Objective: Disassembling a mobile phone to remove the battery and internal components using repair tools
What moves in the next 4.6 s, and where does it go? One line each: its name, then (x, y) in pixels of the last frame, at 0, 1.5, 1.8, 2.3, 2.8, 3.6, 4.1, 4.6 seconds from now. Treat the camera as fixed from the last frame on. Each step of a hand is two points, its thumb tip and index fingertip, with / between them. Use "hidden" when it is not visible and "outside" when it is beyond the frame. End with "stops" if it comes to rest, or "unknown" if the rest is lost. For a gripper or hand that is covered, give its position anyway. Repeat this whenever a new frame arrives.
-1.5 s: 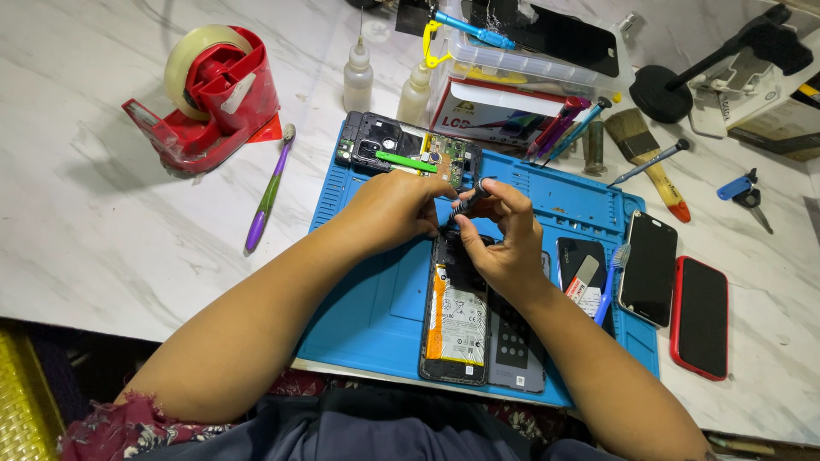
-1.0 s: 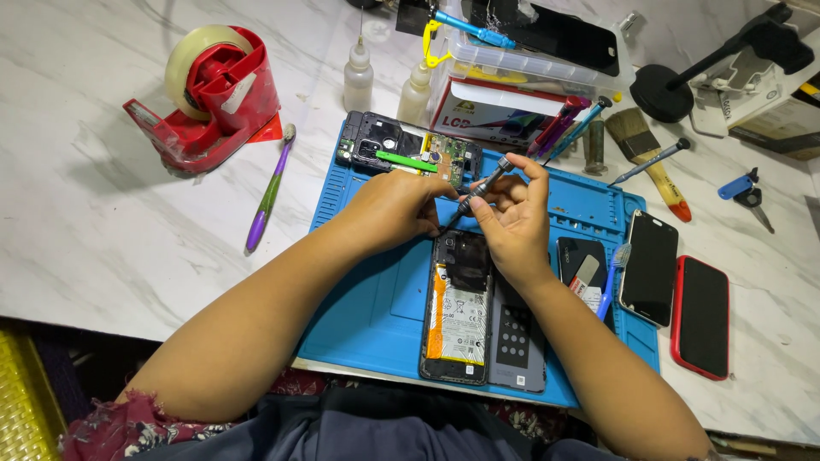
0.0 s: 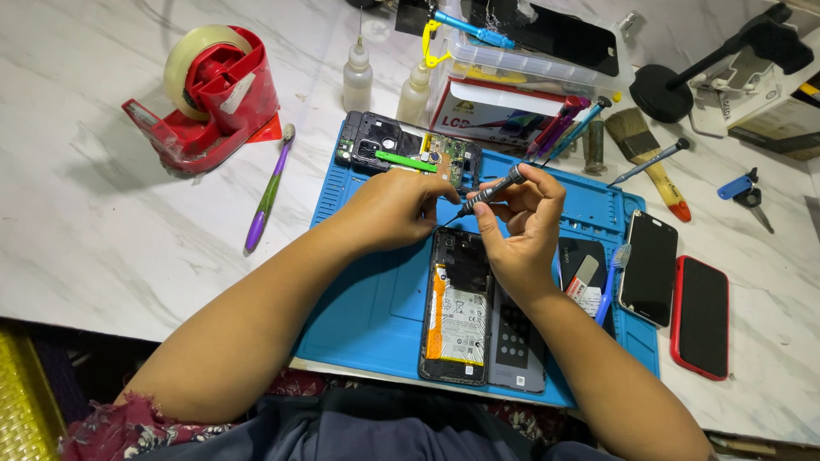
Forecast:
grey precision screwdriver: (487, 195) (470, 209) (470, 220) (466, 221) (466, 223) (459, 218) (460, 221) (474, 211)
right hand: (479, 204)/(524, 168) (457, 225)/(489, 188) (451, 234)/(484, 201) (456, 235)/(483, 205) (460, 238)/(481, 206) (454, 236)/(475, 200) (454, 236)/(475, 202) (460, 230)/(497, 184)

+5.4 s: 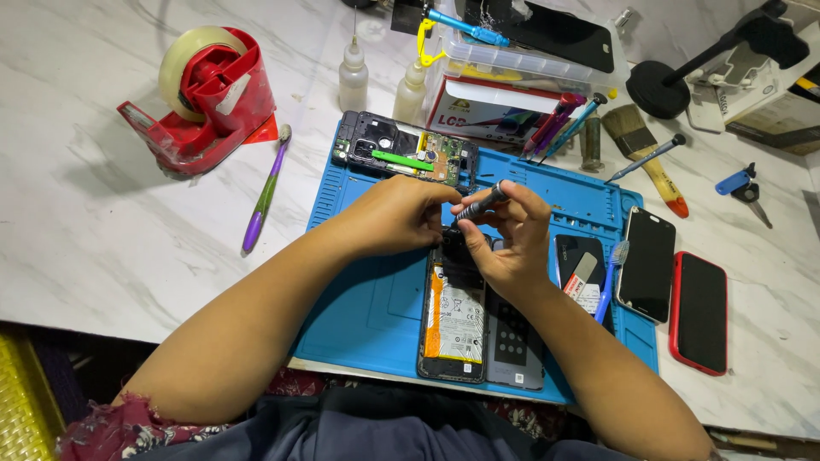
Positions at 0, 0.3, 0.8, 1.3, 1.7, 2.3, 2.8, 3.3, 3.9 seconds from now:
grey precision screwdriver: (475, 207) (626, 160) (633, 166) (534, 204) (518, 213) (510, 214) stops
left hand: (436, 238)/(457, 209) (483, 270)/(507, 254) (511, 331)/(517, 330) (454, 255)/(449, 228) (463, 266)/(466, 256) (456, 234)/(458, 226) (436, 210)/(435, 204) (437, 213)/(437, 207) (446, 207)/(445, 214)
right hand: (461, 226)/(507, 182) (594, 164)/(684, 150) (596, 169)/(691, 152) (527, 210)/(510, 176) (519, 218)/(498, 185) (514, 229)/(496, 190) (456, 292)/(469, 244) (475, 257)/(472, 254) (479, 246)/(483, 250)

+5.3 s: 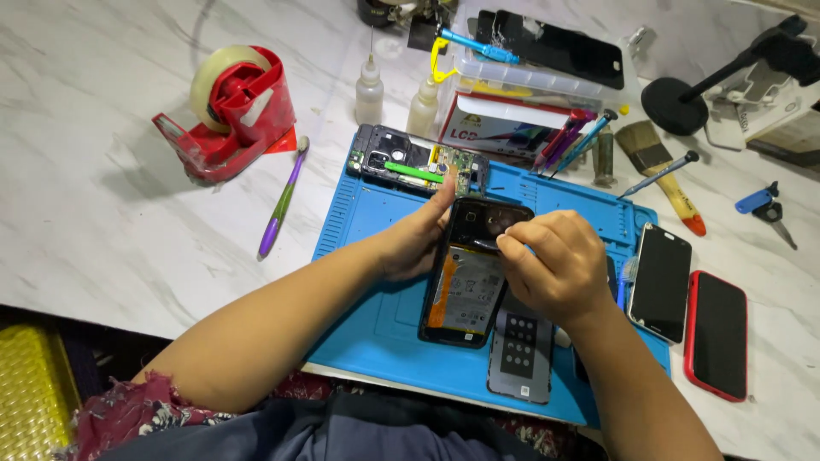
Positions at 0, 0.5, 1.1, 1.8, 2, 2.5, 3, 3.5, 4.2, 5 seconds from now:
opened black phone with orange-taped battery: (471, 273) (479, 270) (478, 288) (482, 266) (482, 256) (450, 198) (403, 322) (407, 360) (447, 348) (460, 345)
grey phone back cover: (523, 341) (523, 341) (523, 341) (523, 341) (523, 341) (523, 341) (523, 341) (528, 329) (541, 326) (541, 326)
flat metal pry tool with red label: (581, 321) (581, 321) (581, 321) (581, 321) (581, 321) (581, 321) (581, 321) (581, 321) (591, 335) (685, 330)
left hand: (454, 182)/(509, 229) (449, 198)/(491, 253) (459, 245)/(503, 245) (494, 240)/(478, 190) (489, 209)/(455, 161) (439, 174)/(398, 111) (390, 320)/(320, 242) (373, 343)/(341, 298) (419, 333)/(394, 312) (437, 321)/(425, 302)
right hand: (502, 236)/(504, 246) (514, 240)/(515, 252) (526, 245)/(528, 249) (600, 278)/(592, 250) (614, 288)/(606, 262) (494, 353)/(475, 336) (463, 295)/(443, 274) (479, 393)/(482, 372) (567, 344)/(574, 275) (669, 327)/(688, 314)

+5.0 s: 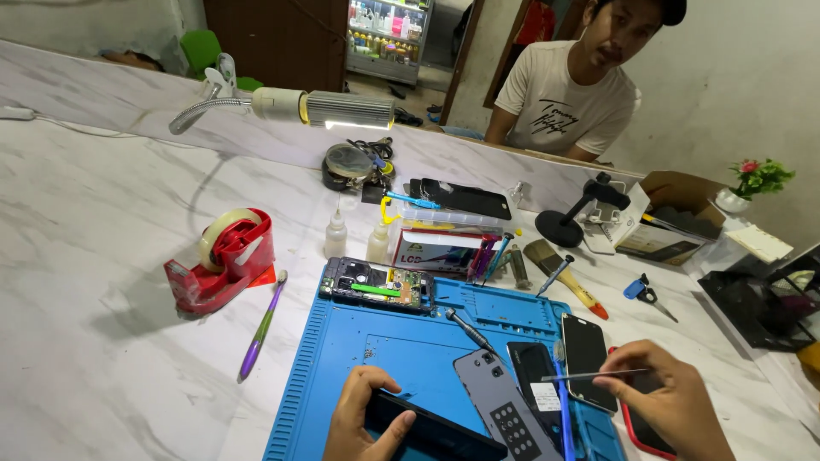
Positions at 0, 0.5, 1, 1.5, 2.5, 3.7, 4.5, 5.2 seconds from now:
opened black phone with orange-taped battery: (434, 430) (437, 424) (434, 426) (431, 425) (421, 421) (417, 427) (408, 422) (429, 423)
flat metal pry tool with red label: (596, 374) (687, 426) (632, 449) outside (518, 428) outside outside outside
left hand: (410, 406)/(399, 392) (407, 404)/(399, 385) (396, 408)/(391, 380) (396, 406)/(393, 402) stops
right hand: (596, 385)/(605, 371) (687, 411)/(684, 422) (611, 447)/(620, 432) outside (467, 430)/(467, 415) outside/(463, 460) (437, 445)/(429, 453) outside

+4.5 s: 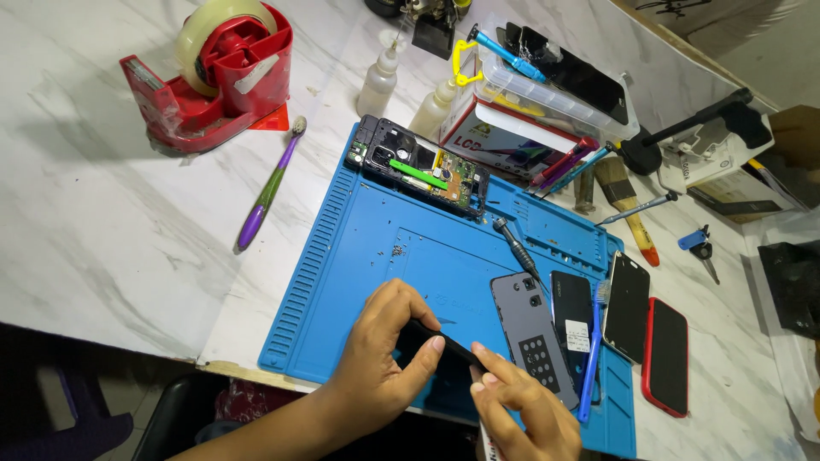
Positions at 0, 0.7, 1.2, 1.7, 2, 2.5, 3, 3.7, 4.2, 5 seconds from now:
opened black phone with orange-taped battery: (451, 355) (476, 362) (480, 362) (475, 363) (476, 365) (472, 364) (476, 363) (472, 364) (471, 364) (462, 355)
flat metal pry tool with red label: (486, 429) (590, 455) (636, 457) (596, 453) (621, 406) (600, 454) outside (634, 439) (639, 434) (484, 421)
left hand: (437, 340)/(433, 333) (440, 338)/(434, 329) (440, 337)/(434, 325) (439, 339)/(431, 330) (439, 340)/(432, 331) (438, 341)/(431, 329) (438, 340)/(431, 328) (431, 342)/(422, 332) (431, 342)/(421, 333) (445, 357)/(452, 367)
right hand: (479, 385)/(469, 394) outside/(557, 424) (563, 417)/(560, 409) (553, 428)/(560, 408) (573, 399)/(573, 389) (569, 434)/(577, 427) (528, 440)/(538, 447) (614, 421)/(609, 416) (614, 416)/(609, 413) (464, 393)/(482, 418)

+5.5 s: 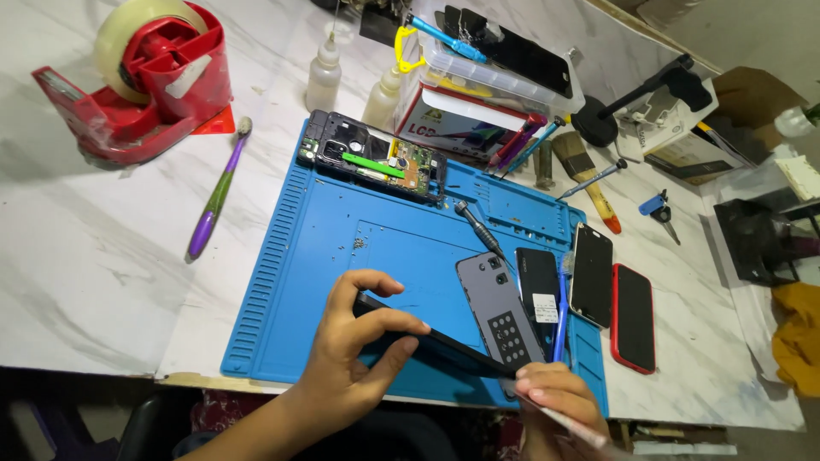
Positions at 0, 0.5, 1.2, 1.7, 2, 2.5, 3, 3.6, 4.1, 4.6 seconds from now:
opened black phone with orange-taped battery: (437, 339) (419, 334) (438, 338) (436, 336) (434, 337) (429, 341) (428, 368) (420, 377) (421, 375) (415, 379)
flat metal pry tool with red label: (557, 412) (474, 399) (572, 405) (575, 399) (579, 396) (541, 413) (546, 415) (510, 426) (501, 431) (519, 405)
left hand: (414, 337)/(423, 332) (426, 358)/(424, 353) (393, 327)/(405, 332) (394, 311)/(391, 293) (388, 308)/(389, 302) (383, 311)/(383, 315) (387, 378)/(377, 366) (369, 383)/(384, 341) (368, 346)/(384, 341) (365, 333)/(343, 358)
right hand: (518, 403)/(535, 393) (441, 372)/(452, 379) (550, 384)/(564, 382) (529, 377)/(543, 380) (522, 375)/(527, 367) (511, 395)/(514, 383) (537, 428)/(546, 417) (481, 446)/(487, 399) (474, 454)/(482, 396) (505, 425)/(495, 379)

